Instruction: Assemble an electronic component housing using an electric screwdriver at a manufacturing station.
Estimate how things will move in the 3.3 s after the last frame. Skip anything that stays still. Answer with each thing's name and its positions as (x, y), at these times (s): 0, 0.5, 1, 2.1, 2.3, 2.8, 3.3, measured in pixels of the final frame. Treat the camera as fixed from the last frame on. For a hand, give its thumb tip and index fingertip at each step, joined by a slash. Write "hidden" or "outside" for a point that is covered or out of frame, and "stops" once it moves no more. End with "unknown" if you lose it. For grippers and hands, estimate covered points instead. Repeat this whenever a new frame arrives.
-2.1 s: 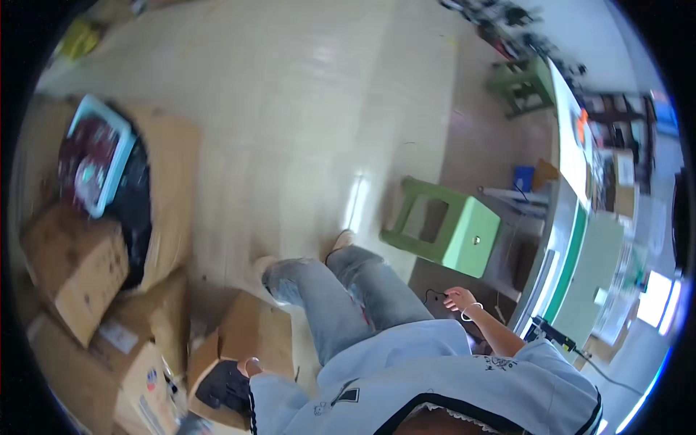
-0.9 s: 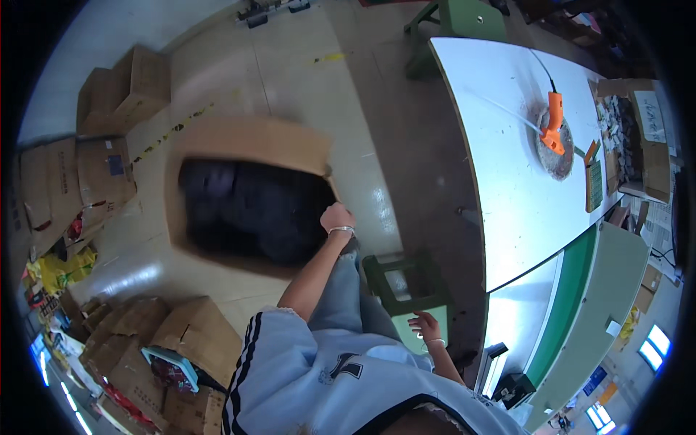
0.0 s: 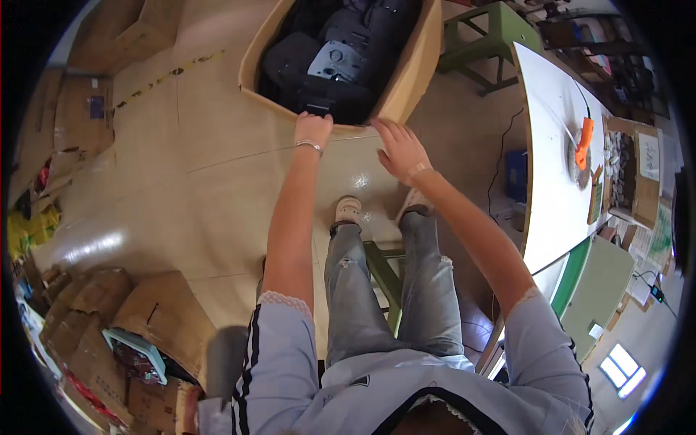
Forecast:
open cardboard box of black plastic housings: (343, 57) (345, 67) (393, 107) (408, 149) (412, 140) (429, 145) (426, 145)
green plastic stool: (387, 285) (387, 285) (387, 285) (406, 289) (410, 286) (419, 286) (419, 286)
left hand: (323, 125)/(323, 126) (323, 122)/(327, 117) (401, 165)/(403, 161) (416, 291)/(405, 290) (411, 280)/(401, 276) (375, 181)/(365, 179) (393, 185)/(392, 183)
right hand: (381, 150)/(376, 122) (360, 128)/(364, 124) (428, 155)/(426, 151) (449, 183)/(451, 178) (447, 179)/(446, 174) (443, 195)/(447, 188) (458, 188)/(458, 184)

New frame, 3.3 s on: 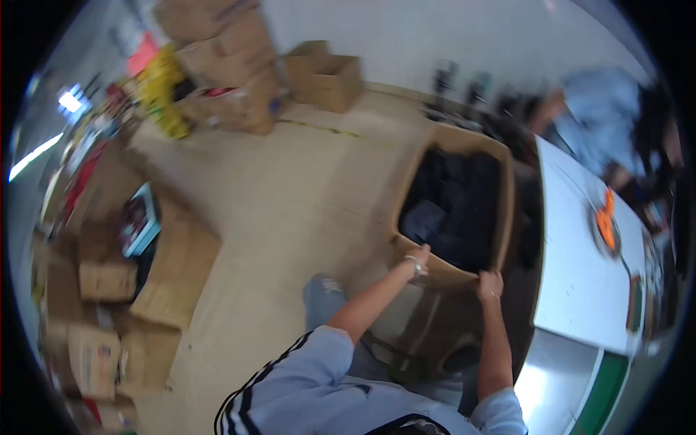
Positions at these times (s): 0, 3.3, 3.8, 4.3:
left hand: (423, 244)/(422, 253) (404, 350)/(403, 345) (400, 356)/(399, 349) (397, 354)/(394, 349)

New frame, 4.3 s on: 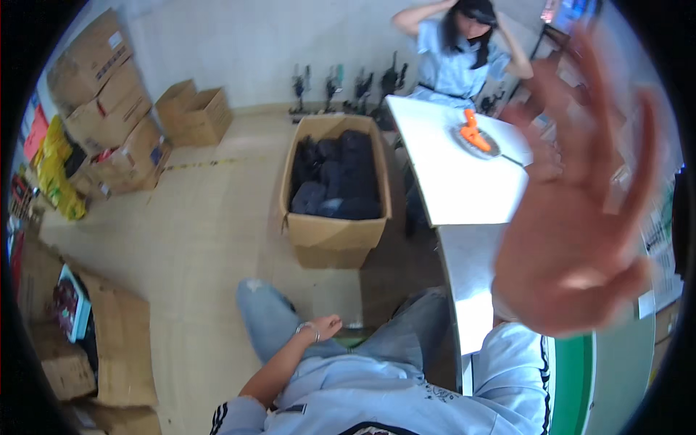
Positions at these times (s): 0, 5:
left hand: (335, 327)/(331, 326) (206, 316)/(206, 305)

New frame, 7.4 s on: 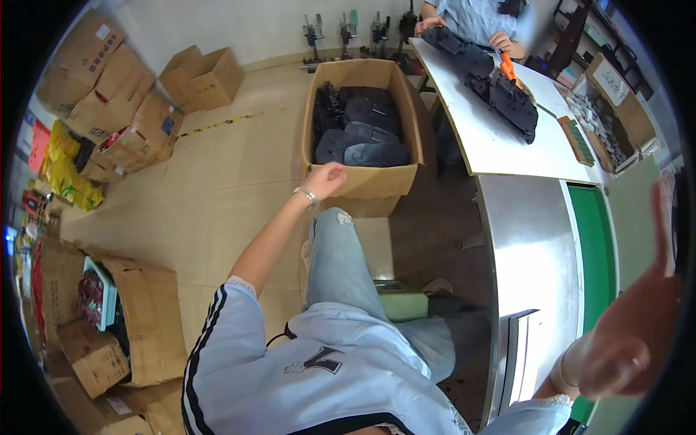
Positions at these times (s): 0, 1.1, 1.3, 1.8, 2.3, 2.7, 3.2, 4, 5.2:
black plastic housing with battery compartment: (375, 153) (357, 108) (347, 123) (323, 116) (384, 126) (450, 122) (447, 156) (479, 210) (487, 212)
left hand: (346, 177)/(346, 170) (322, 120)/(323, 120) (323, 137)/(329, 137) (348, 155)/(346, 155) (341, 161)/(351, 159) (367, 169)/(371, 178) (373, 186)/(383, 178) (446, 269)/(462, 247) (445, 288)/(452, 264)
right hand: (610, 282)/(661, 195) (537, 312)/(558, 277) (533, 319)/(556, 287) (529, 330)/(550, 304) (511, 324)/(526, 303) (451, 246)/(472, 222) (421, 239)/(453, 213) (492, 273)/(470, 230) (457, 257)/(448, 236)

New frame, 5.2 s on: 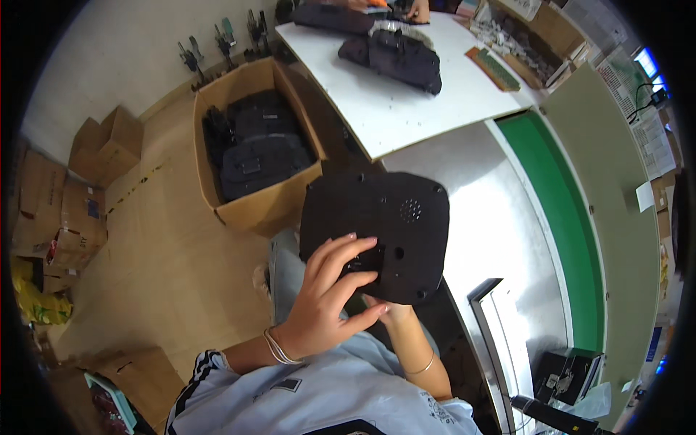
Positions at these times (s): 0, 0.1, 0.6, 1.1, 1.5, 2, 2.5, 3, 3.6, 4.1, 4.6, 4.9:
black plastic housing with battery compartment: (375, 236) (370, 232) (271, 185) (258, 138) hidden hidden hidden hidden hidden hidden hidden hidden
left hand: (377, 306)/(372, 281) (368, 302)/(366, 274) (253, 202)/(256, 196) (256, 144)/(257, 142) (280, 104)/(280, 103) (289, 114)/(294, 108) (412, 201)/(425, 167) (469, 230)/(483, 205) (577, 349)/(585, 332) (579, 371)/(590, 351) stops
right hand: (383, 260)/(367, 238) (382, 255)/(357, 243) (330, 276)/(309, 275) (409, 345)/(402, 335) (506, 433)/(525, 417) unknown

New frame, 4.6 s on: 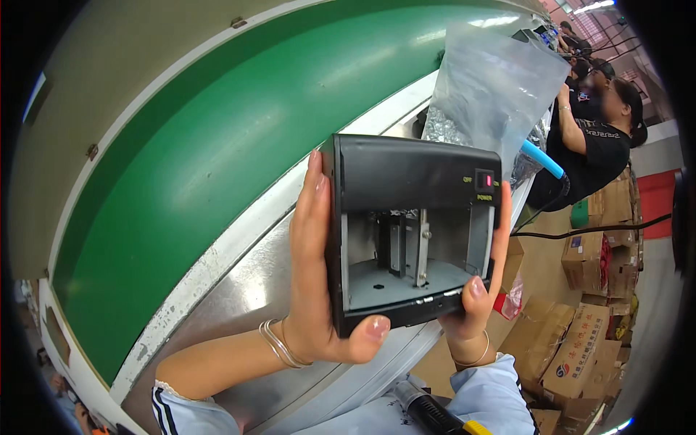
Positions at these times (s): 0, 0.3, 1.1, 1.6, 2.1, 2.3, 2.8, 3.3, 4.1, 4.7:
black screw feeder machine: (413, 231) (406, 221) (385, 248) stops
clear plastic bag of screws: (489, 103) (489, 103) (486, 148) (580, 161) (626, 215) (612, 205) (604, 193) (594, 190) (594, 197) (568, 210)
left hand: (382, 308)/(318, 176) (370, 260)/(320, 158) (551, 117)/(508, 49) unknown
right hand: (474, 276)/(492, 181) (463, 247)/(478, 167) (503, 258)/(514, 238) (493, 264)/(490, 249) (585, 236)/(586, 204) (587, 244)/(594, 211) (605, 240)/(621, 208) (608, 231)/(618, 198) (613, 235)/(624, 204) (565, 249)/(572, 222)

